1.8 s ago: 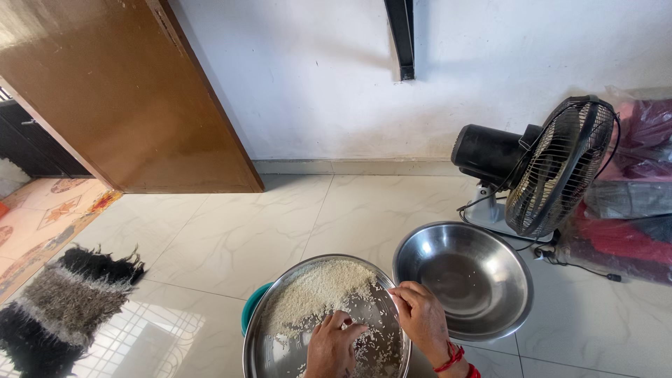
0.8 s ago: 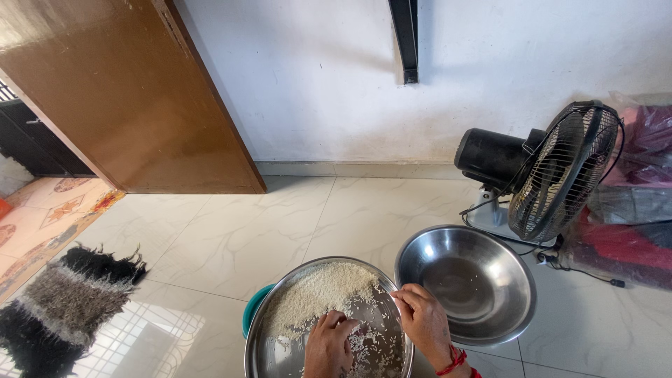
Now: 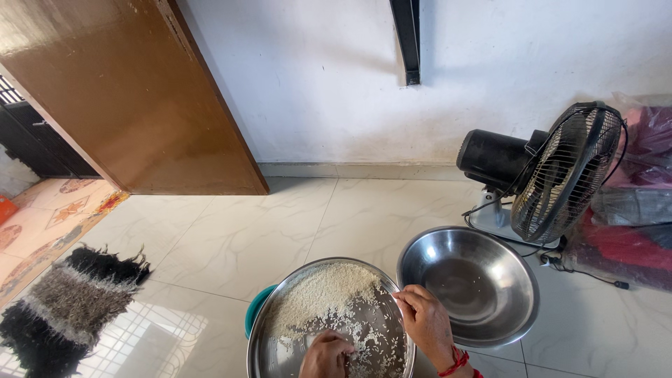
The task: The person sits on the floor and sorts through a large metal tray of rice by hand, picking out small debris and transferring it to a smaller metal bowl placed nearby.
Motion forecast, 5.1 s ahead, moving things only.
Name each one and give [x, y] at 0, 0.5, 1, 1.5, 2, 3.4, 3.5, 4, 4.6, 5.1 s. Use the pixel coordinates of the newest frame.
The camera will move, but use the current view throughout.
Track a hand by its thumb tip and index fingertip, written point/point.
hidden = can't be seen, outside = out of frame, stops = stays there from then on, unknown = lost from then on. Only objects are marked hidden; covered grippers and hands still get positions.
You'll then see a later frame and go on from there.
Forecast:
left hand: [343, 343]/[353, 350] [355, 349]/[361, 347] [382, 362]/[368, 324] [406, 335]/[394, 304] outside/[408, 370] [338, 318]/[352, 309] [341, 314]/[355, 306] [356, 318]/[371, 307] [346, 322]/[356, 316] [369, 340]/[384, 333]

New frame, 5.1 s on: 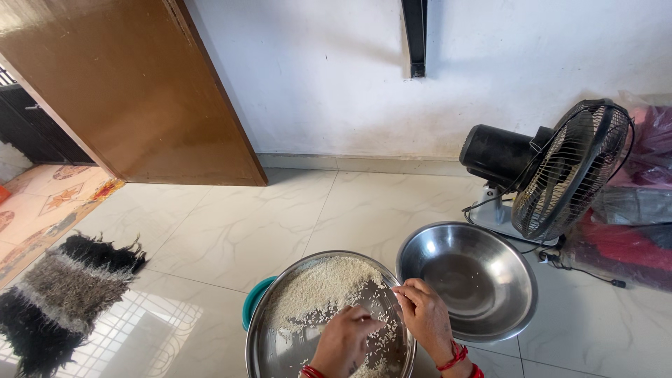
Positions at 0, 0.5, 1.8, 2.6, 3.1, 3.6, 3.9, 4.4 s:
left hand: [368, 333]/[383, 326] [377, 343]/[389, 338] [340, 316]/[348, 307] [336, 344]/[342, 324] [359, 356]/[359, 332] [375, 361]/[369, 330] [395, 354]/[385, 319] [410, 343]/[401, 308]

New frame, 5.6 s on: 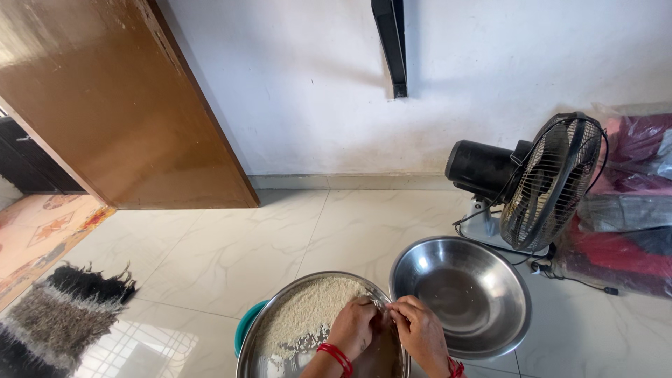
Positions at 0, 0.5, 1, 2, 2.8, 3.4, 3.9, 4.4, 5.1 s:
left hand: [370, 321]/[376, 318] [340, 329]/[355, 322] [340, 331]/[352, 327] [329, 362]/[332, 359] outside/[371, 371] [392, 363]/[376, 325] [405, 365]/[398, 328] outside [335, 324]/[341, 320]

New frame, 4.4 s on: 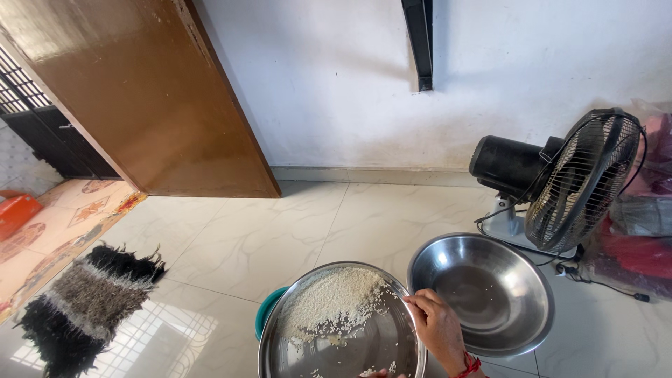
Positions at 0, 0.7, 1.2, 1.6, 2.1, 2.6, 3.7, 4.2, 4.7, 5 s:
left hand: outside/[406, 376] [353, 314]/[359, 311] [345, 326]/[354, 323] [334, 335]/[350, 319] [333, 342]/[341, 330] outside/[373, 366] [347, 321]/[352, 310] [375, 348]/[392, 343] [381, 335]/[383, 335] [390, 336]/[387, 334]

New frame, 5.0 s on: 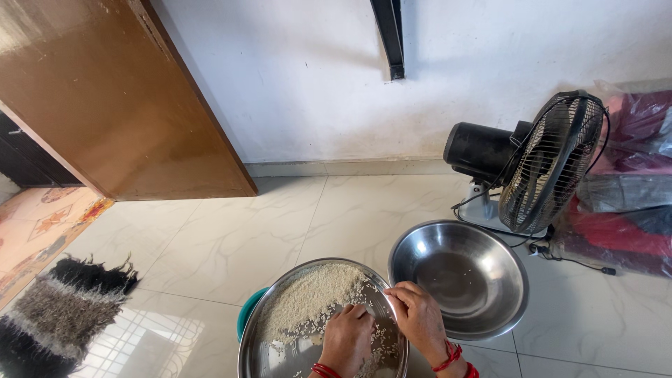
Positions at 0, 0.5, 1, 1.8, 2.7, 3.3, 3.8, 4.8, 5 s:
left hand: [373, 330]/[369, 328] [362, 303]/[364, 311] [370, 310]/[370, 311] [332, 320]/[336, 319] [343, 351]/[346, 351] [328, 323]/[339, 314] [355, 326]/[359, 321] [340, 337]/[349, 332] [338, 337]/[352, 326]
right hand: [391, 296]/[389, 292] [375, 317]/[373, 307] [374, 310]/[373, 305] [448, 280]/[448, 276] [391, 298]/[395, 298] stops

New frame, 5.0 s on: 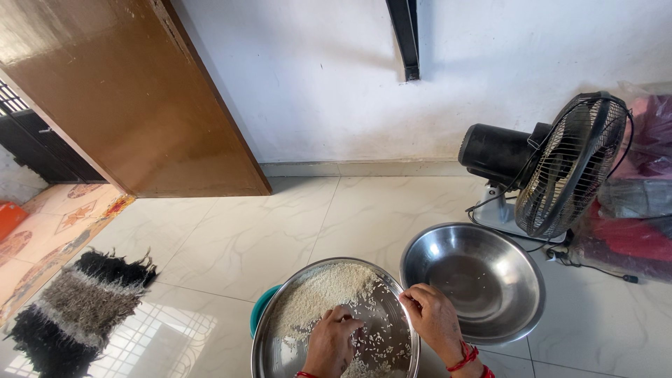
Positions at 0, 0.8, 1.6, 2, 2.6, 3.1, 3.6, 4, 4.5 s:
left hand: [348, 335]/[362, 324] [352, 321]/[355, 318] [351, 305]/[352, 310] [364, 325]/[368, 324] [322, 309]/[323, 304] [360, 307]/[363, 292] [325, 313]/[338, 306] [338, 314]/[345, 312] [342, 337]/[348, 351]
right hand: [401, 298]/[404, 300] [401, 298]/[406, 299] [387, 307]/[389, 305] [373, 328]/[366, 321] [454, 289]/[458, 294] [402, 298]/[404, 297] stops

